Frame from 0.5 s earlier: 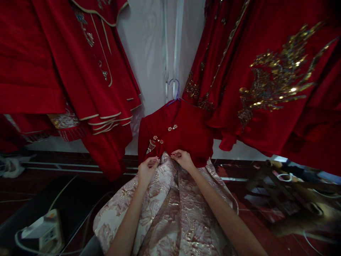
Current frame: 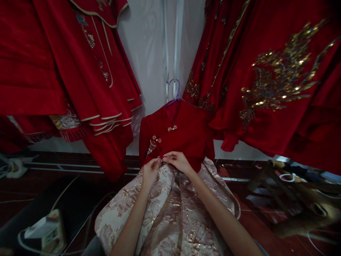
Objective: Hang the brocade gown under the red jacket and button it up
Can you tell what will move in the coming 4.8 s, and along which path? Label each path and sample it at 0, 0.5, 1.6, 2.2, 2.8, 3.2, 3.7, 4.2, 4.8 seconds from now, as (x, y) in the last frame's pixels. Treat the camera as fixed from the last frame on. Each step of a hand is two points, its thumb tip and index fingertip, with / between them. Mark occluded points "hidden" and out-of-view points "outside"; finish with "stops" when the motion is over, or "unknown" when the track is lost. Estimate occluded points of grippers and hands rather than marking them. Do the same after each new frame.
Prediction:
left hand: (161, 160)/(161, 159) (162, 161)/(161, 158) (162, 162)/(163, 156) (162, 160)/(163, 159) (163, 163)/(162, 161) (165, 155)/(165, 154) (161, 139)/(161, 140) (161, 141)/(161, 140) (170, 136)/(172, 135)
right hand: (165, 159)/(164, 156) (164, 158)/(163, 155) (172, 159)/(170, 155) (168, 160)/(169, 158) (167, 162)/(167, 160) (172, 164)/(172, 161) (178, 160)/(177, 157) (179, 162)/(178, 159) (184, 166)/(181, 164)

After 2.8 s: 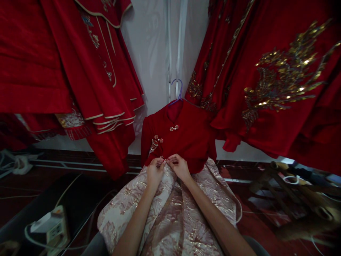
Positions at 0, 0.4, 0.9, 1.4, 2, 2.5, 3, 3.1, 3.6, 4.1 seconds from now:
red jacket: (180, 136) (180, 135) (181, 135) (181, 136) (182, 137) (185, 135) (185, 136) (185, 136) (182, 136) (181, 120)
left hand: (165, 162)/(164, 161) (167, 154)/(167, 153) (163, 139)/(163, 139) (163, 140)/(163, 139) (172, 136)/(174, 135) (178, 130)/(179, 129) (180, 129)/(181, 129) (180, 128)/(180, 128) (176, 128)/(173, 128) (155, 119)/(157, 121)
right hand: (168, 161)/(169, 160) (174, 163)/(174, 161) (180, 159)/(179, 157) (181, 162)/(180, 159) (186, 165)/(183, 163) (207, 163)/(202, 161) (205, 155)/(200, 157) (203, 155)/(198, 155) (188, 123)/(188, 118) (188, 121)/(198, 116)

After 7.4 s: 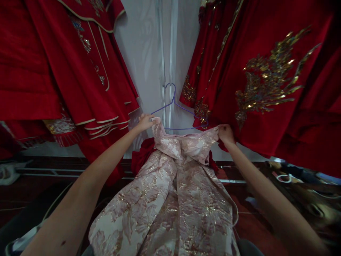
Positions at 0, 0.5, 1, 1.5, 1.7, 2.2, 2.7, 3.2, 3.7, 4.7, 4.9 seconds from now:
red jacket: (143, 156) (143, 156) (143, 156) (143, 156) (143, 156) (143, 156) (143, 156) (143, 156) (141, 153) (137, 146) (144, 144)
left hand: (157, 121)/(155, 120) (157, 124)/(156, 124) (156, 124)/(155, 124) (155, 124)/(153, 124) (155, 124)/(153, 124) (160, 121)/(161, 121) (140, 133)/(141, 134) (144, 122)/(146, 122) unknown
right hand: (221, 127)/(219, 126) (218, 122)/(218, 124) (219, 119)/(218, 120) (226, 120)/(225, 121) (227, 121)/(226, 122) (201, 107)/(201, 109) (198, 109)/(200, 112) (197, 111)/(199, 114) (196, 114)/(196, 117) (198, 113)/(199, 115) (199, 113)/(201, 115)

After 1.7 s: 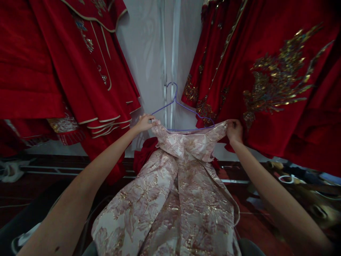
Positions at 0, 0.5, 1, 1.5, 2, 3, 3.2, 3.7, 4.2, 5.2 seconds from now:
red jacket: (144, 154) (144, 154) (144, 154) (144, 154) (143, 151) (140, 145) (147, 144) (148, 141) (147, 134) (170, 125)
pale pink brocade gown: (172, 195) (173, 195) (172, 195) (172, 196) (173, 196) (173, 198) (174, 198) (173, 193) (172, 208) (172, 208)
purple wire hanger: (176, 114) (179, 115) (178, 115) (178, 115) (178, 116) (178, 116) (178, 117) (174, 104) stops
left hand: (158, 123)/(155, 124) (162, 120)/(163, 121) (142, 132)/(143, 133) (147, 122)/(149, 121) unknown
right hand: (230, 121)/(229, 122) (204, 107)/(204, 108) (201, 108)/(203, 111) (200, 110)/(202, 113) (198, 114)/(199, 117) (200, 112)/(202, 115) (202, 112)/(204, 115) (191, 115)/(197, 116) (177, 126)/(177, 127) (223, 118)/(224, 114)

